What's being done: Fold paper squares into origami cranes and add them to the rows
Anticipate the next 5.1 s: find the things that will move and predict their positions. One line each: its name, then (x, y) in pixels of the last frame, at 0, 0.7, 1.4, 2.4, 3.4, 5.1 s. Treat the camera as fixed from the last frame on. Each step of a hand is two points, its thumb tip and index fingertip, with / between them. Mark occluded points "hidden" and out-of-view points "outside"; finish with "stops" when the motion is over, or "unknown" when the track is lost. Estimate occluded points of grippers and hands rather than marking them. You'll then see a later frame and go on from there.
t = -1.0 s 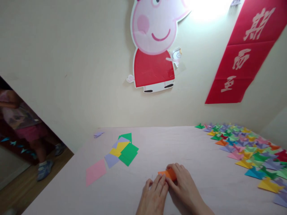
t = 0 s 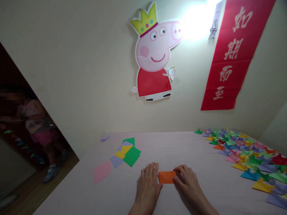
orange origami paper: (167, 177) (170, 185) (169, 180) (169, 181) (169, 180) (161, 153)
left hand: (158, 182)/(158, 166) (163, 193)/(166, 190) (171, 199)/(168, 178) (176, 214)/(170, 184) (178, 214)/(170, 188) unknown
right hand: (176, 176)/(174, 174) (181, 197)/(168, 186) (173, 178)/(175, 181) (173, 177)/(170, 179) (172, 182)/(169, 177) (166, 153)/(165, 150)

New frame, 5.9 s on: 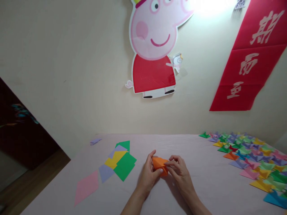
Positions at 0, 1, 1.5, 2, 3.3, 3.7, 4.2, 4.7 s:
orange origami paper: (160, 165) (158, 166) (164, 159) (165, 161) (166, 168) (165, 170) (163, 172) (164, 165)
left hand: (164, 170)/(156, 151) (162, 165)/(161, 163) (163, 166)/(164, 171) (159, 168)/(164, 168) (164, 166)/(165, 171) (163, 166)/(164, 170) stops
right hand: (167, 165)/(165, 166) (165, 166)/(166, 170) (167, 168)/(166, 171) (168, 167)/(164, 163) (166, 167)/(166, 169) (165, 167)/(167, 171) (162, 168)/(165, 171) (166, 165)/(169, 170)

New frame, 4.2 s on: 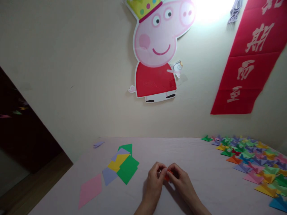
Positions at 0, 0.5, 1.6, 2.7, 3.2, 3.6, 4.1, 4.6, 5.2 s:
orange origami paper: (166, 176) (167, 168) (168, 179) (167, 185) stops
left hand: (166, 169)/(167, 171) (169, 173)/(167, 171) (161, 182)/(166, 177) (166, 205)/(168, 190) (165, 208)/(167, 193) (167, 210)/(169, 196) (169, 210)/(169, 194) stops
right hand: (166, 171)/(168, 175) (169, 168)/(172, 174) (170, 171)/(170, 176) (171, 184)/(170, 188) (171, 183)/(171, 187) (171, 183)/(171, 187) (171, 184)/(171, 187) (171, 183)/(171, 187) (173, 187)/(168, 181)

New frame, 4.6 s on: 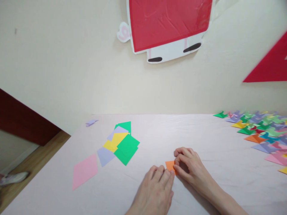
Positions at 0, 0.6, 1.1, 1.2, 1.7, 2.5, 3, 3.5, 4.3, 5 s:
orange origami paper: (171, 167) (171, 167) (173, 168) (173, 168) (176, 183) (175, 181) (175, 180) (175, 178) (175, 181) (176, 182)
left hand: (175, 191)/(174, 173) (174, 188)/(173, 173) (176, 192)/(172, 174) (177, 194)/(173, 174) (175, 197)/(179, 190) (169, 182)/(173, 187) (168, 179)/(172, 183) (166, 177)/(171, 178) (168, 182)/(174, 180) (166, 185)/(174, 181)
right hand: (177, 164)/(177, 168) (180, 168)/(174, 162) (187, 164)/(178, 157) (187, 166)/(180, 163) (180, 177)/(171, 174) (183, 183)/(179, 186) (179, 177)/(180, 182) (181, 175)/(179, 179) (185, 178)/(178, 177) (185, 176)/(179, 178)

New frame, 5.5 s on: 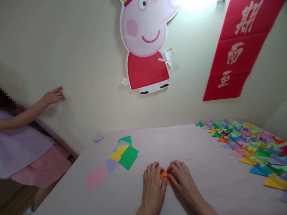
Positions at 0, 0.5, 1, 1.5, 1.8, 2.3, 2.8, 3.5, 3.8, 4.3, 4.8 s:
orange origami paper: (165, 177) (163, 173) (168, 171) (168, 171) (167, 170) (166, 171) (167, 170) (167, 170) (167, 171) (167, 168) (166, 167)
left hand: (162, 179)/(164, 172) (161, 178)/(161, 168) (162, 181)/(168, 169) (165, 187)/(170, 176) (166, 188)/(169, 178) (165, 185)/(170, 177) (165, 184)/(169, 176) (168, 186)/(169, 175) (167, 186)/(168, 177) (171, 191)/(170, 178) (169, 185)/(170, 170)
right hand: (171, 173)/(168, 175) (167, 175)/(167, 177) (173, 172)/(170, 176) (172, 170)/(171, 174) (171, 169)/(172, 173) (170, 169)/(172, 172) (170, 168)/(172, 172) (172, 169)/(169, 169) (173, 170)/(169, 168) (172, 167)/(167, 163) (171, 171)/(169, 171)

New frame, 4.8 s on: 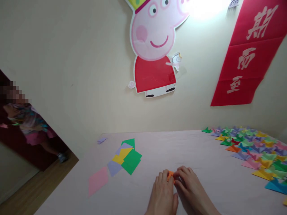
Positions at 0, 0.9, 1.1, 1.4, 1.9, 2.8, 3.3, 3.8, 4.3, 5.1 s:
left hand: (174, 195)/(175, 178) (169, 179)/(171, 182) (170, 177)/(171, 181) (169, 178)/(170, 182) (167, 178)/(169, 180) (167, 179)/(169, 179) (166, 181)/(170, 178) (162, 183)/(169, 178) (164, 180)/(169, 177) (165, 175)/(169, 173)
right hand: (177, 179)/(174, 180) (177, 183)/(174, 183) (175, 179)/(175, 183) (174, 177)/(175, 182) (176, 176)/(177, 182) (174, 178)/(172, 179) (176, 177)/(172, 179) (177, 178)/(172, 178) (178, 177)/(172, 178) (170, 174)/(171, 180)

